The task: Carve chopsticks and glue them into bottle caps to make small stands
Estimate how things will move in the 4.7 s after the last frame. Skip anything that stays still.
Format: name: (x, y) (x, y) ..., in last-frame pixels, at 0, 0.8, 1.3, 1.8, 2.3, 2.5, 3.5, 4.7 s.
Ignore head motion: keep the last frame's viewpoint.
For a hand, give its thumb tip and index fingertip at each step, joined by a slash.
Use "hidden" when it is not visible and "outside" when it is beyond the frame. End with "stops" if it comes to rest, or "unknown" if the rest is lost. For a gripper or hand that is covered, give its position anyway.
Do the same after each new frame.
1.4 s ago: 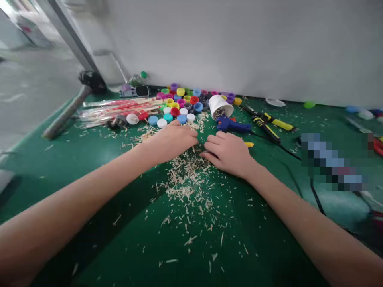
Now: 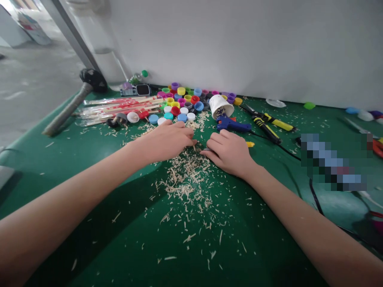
left hand: (182, 142)/(192, 146) (184, 143)/(196, 144) (185, 143)/(197, 143) (184, 145)/(198, 142) (184, 145)/(196, 142) (184, 145)/(196, 143) (183, 145)/(199, 141) (182, 144)/(199, 141)

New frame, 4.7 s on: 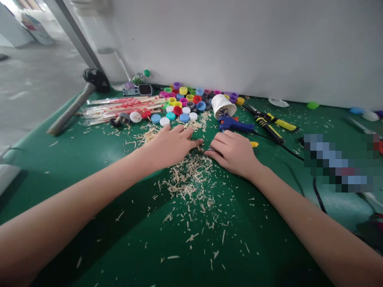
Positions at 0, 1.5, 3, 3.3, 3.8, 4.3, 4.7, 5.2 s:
left hand: (184, 143)/(201, 140) (193, 139)/(200, 139) (195, 143)/(200, 146) (193, 144)/(200, 146) (192, 143)/(200, 147) (199, 143)/(200, 147) stops

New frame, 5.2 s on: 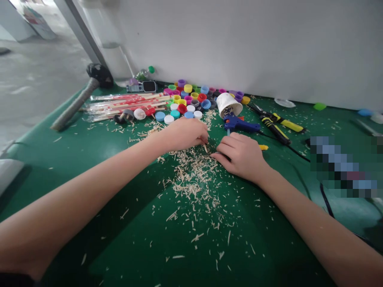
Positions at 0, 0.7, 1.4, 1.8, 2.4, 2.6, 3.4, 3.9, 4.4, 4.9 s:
left hand: (202, 140)/(203, 145) (205, 141)/(206, 147) (201, 142)/(200, 149) (201, 143)/(202, 151) (194, 141)/(206, 151) (195, 142)/(206, 152) (194, 142)/(212, 148) (194, 143)/(213, 145) (190, 142)/(213, 145) (194, 142)/(214, 143)

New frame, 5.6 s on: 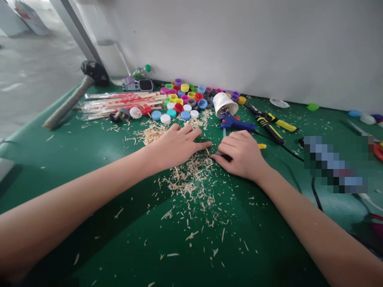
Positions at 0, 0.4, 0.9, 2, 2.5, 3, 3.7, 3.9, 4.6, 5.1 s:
left hand: (192, 144)/(211, 143) (193, 144)/(213, 143) (195, 145)/(212, 143) (198, 143)/(204, 149) (195, 144)/(206, 149) (196, 144)/(205, 149) (193, 144)/(207, 149) (196, 145)/(208, 149) (196, 146)/(210, 149) (196, 146)/(211, 149)

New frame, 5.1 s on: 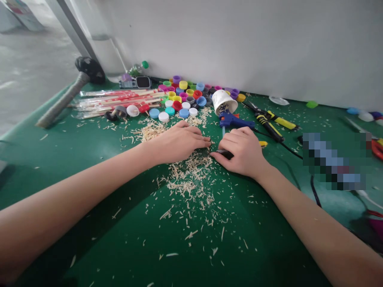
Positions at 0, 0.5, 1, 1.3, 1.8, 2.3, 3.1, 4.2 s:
left hand: (195, 144)/(210, 147) (196, 144)/(207, 148) (196, 144)/(205, 148) (196, 145)/(206, 148) (196, 144)/(202, 149) (196, 144)/(196, 150) (197, 144)/(196, 151) (198, 147)/(193, 155)

